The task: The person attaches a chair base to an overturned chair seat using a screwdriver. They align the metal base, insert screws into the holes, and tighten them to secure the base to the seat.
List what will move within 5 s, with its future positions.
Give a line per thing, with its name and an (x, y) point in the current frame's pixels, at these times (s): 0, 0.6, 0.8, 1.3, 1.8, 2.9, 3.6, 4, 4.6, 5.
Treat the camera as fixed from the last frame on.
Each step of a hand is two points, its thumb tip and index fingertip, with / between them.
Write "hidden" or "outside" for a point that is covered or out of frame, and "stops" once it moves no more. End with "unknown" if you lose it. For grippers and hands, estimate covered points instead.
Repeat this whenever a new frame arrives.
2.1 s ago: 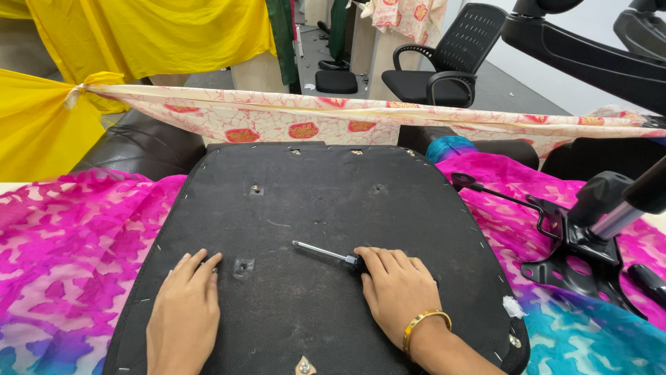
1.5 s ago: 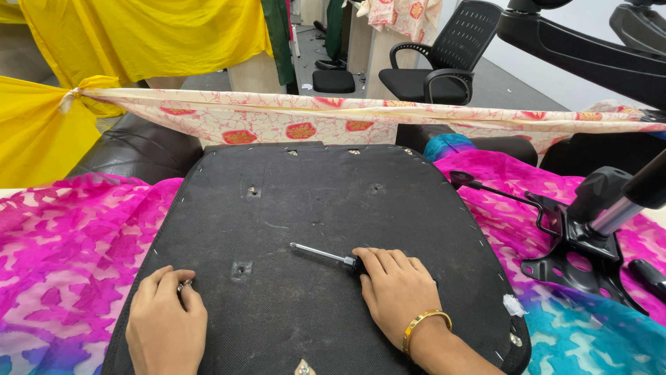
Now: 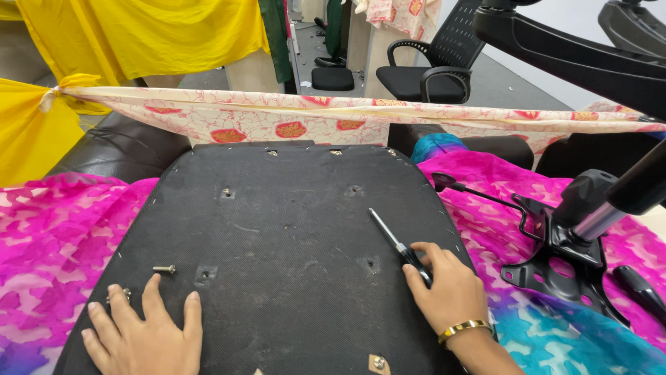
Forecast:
black-handled screwdriver: (404, 251) (391, 264) (410, 257) (383, 254) (373, 261) (511, 247) (508, 274) (546, 269) (574, 262) (572, 277)
left hand: (193, 304)/(148, 283) (191, 292)/(130, 274) (197, 282)/(144, 264) (202, 291)/(163, 280) (204, 288)/(170, 270) (198, 292)/(164, 282) (308, 286)/(286, 247) (390, 331)/(364, 273) (396, 338)/(368, 286) (391, 322)/(375, 280)
right hand: (406, 267)/(416, 248) (372, 289)/(371, 258) (379, 286)/(380, 256) (389, 285)/(386, 252) (389, 291)/(388, 262) (489, 263)/(488, 247) (492, 291)/(487, 276) (498, 284)/(490, 267) (492, 294)/(481, 268) (489, 295)/(478, 276)

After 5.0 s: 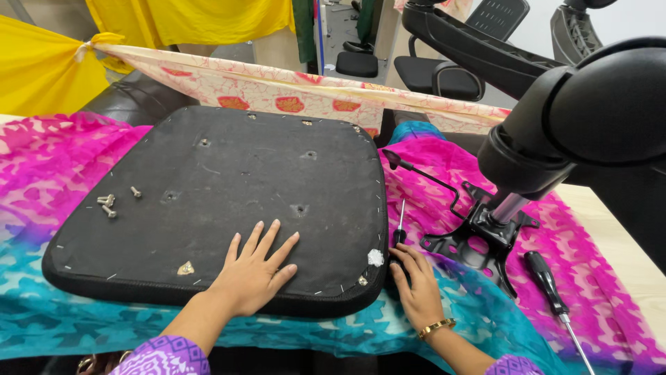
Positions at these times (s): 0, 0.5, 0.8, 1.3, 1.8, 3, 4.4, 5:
black chair seat: (234, 203) (234, 203) (234, 203) (234, 203) (234, 203) (234, 203) (234, 203) (230, 228)
wheeled chair base with gas lift and mounting plate: (536, 172) (536, 172) (536, 172) (536, 172) (552, 154) (527, 83) (245, 74) (252, 76)
left hand: (294, 267)/(296, 235) (295, 268)/(301, 235) (334, 260)/(328, 224) (407, 222)/(417, 195) (528, 219)/(513, 119) (506, 14)/outside (56, 251)/outside (78, 253)/(74, 282)
right hand: (393, 265)/(393, 250) (410, 268)/(406, 247) (430, 254)/(433, 238) (515, 209)/(532, 205) (529, 146)/(544, 141) (497, 86)/(531, 76) (239, 119)/(260, 75) (241, 108)/(277, 95)

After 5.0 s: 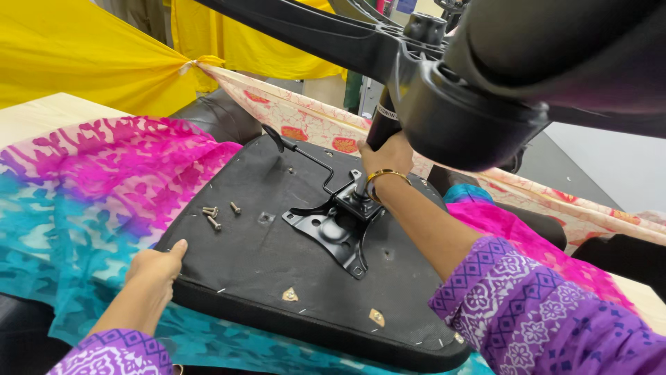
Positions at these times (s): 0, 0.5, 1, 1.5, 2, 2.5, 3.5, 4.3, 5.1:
wheeled chair base with gas lift and mounting plate: (387, 123) (384, 123) (374, 124) (371, 124) (346, 112) (354, 112) (335, 131) (339, 124) (337, 119)
left hand: (185, 243)/(171, 270) (197, 252)/(165, 269) (358, 269)/(317, 225) (356, 259)/(324, 222) (314, 246)/(295, 209) (310, 242)/(303, 225) (276, 231)/(280, 217) stops
right hand: (359, 145)/(389, 139) (359, 148)/(404, 120) (376, 259)/(385, 228) (373, 263)/(378, 235) (378, 261)/(387, 234) (381, 226)/(386, 207) (371, 234)/(377, 233) (366, 255)/(375, 261) (412, 244)/(410, 240)

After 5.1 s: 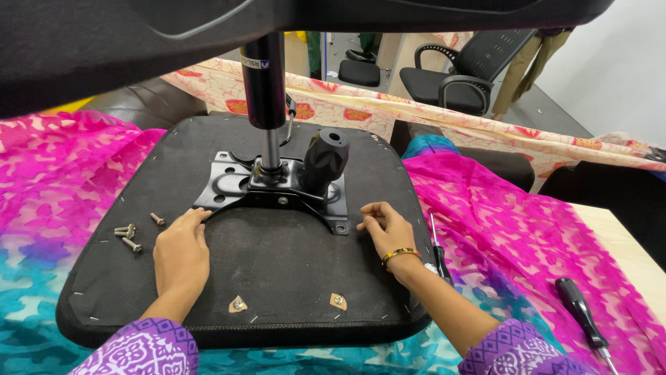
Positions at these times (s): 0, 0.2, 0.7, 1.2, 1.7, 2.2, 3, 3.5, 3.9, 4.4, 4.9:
black chair seat: (268, 225) (268, 225) (268, 225) (268, 225) (268, 225) (274, 237) (249, 252) (255, 246) stops
wheeled chair base with gas lift and mounting plate: (264, 85) (266, 84) (259, 84) (252, 77) (254, 88) (264, 97) (236, 101) (260, 93) (261, 95) (253, 93) (253, 88)
left hand: (202, 223)/(206, 212) (202, 222)/(204, 216) (206, 227)/(205, 219) (206, 228)/(203, 219) (164, 267)/(142, 254) (115, 308)/(22, 353) (68, 304)/(40, 344) (180, 268)/(116, 258) (251, 249)/(176, 226) (252, 242)/(176, 222) (250, 242)/(177, 223)
right hand: (366, 216)/(364, 213) (347, 229)/(351, 215) (343, 233)/(352, 220) (344, 228)/(353, 216) (364, 190)/(370, 176) (373, 156)/(397, 147) (379, 175)/(393, 187) (346, 190)/(357, 169) (301, 268)/(332, 214) (296, 271)/(327, 213) (301, 267)/(326, 211)

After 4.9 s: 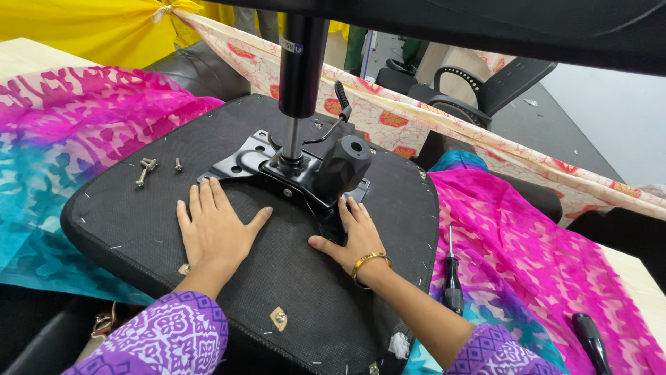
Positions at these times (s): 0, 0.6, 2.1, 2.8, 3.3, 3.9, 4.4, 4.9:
wheeled chair base with gas lift and mounting plate: (301, 69) (304, 68) (306, 74) (307, 78) (303, 84) (302, 77) (303, 73) (302, 68)
left hand: (268, 209)/(208, 177) (264, 210)/(209, 178) (258, 210)/(213, 181) (259, 210)/(215, 180) (257, 208)/(216, 183) (252, 206)/(214, 182) (249, 206)/(211, 180) (247, 209)/(209, 180)
right hand: (309, 243)/(345, 198) (314, 238)/(325, 222) (322, 238)/(331, 233) (319, 232)/(331, 239) (318, 234)/(330, 242) (315, 235)/(328, 240) stops

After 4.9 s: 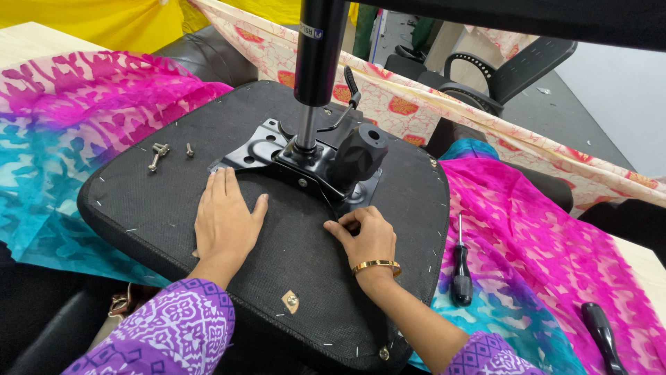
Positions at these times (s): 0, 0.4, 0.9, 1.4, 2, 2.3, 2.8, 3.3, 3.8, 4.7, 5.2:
left hand: (263, 197)/(225, 168) (261, 197)/(227, 172) (256, 196)/(226, 171) (255, 196)/(225, 169) (253, 197)/(226, 168) (253, 197)/(225, 166) (310, 212)/(289, 195) (341, 221)/(329, 229) (339, 222)/(328, 231) stops
right hand: (327, 225)/(343, 225) (330, 222)/(344, 227) (334, 225)/(345, 228) (330, 230)/(341, 229) (384, 222)/(379, 211) (369, 221)/(367, 215) (366, 223)/(366, 216) stops

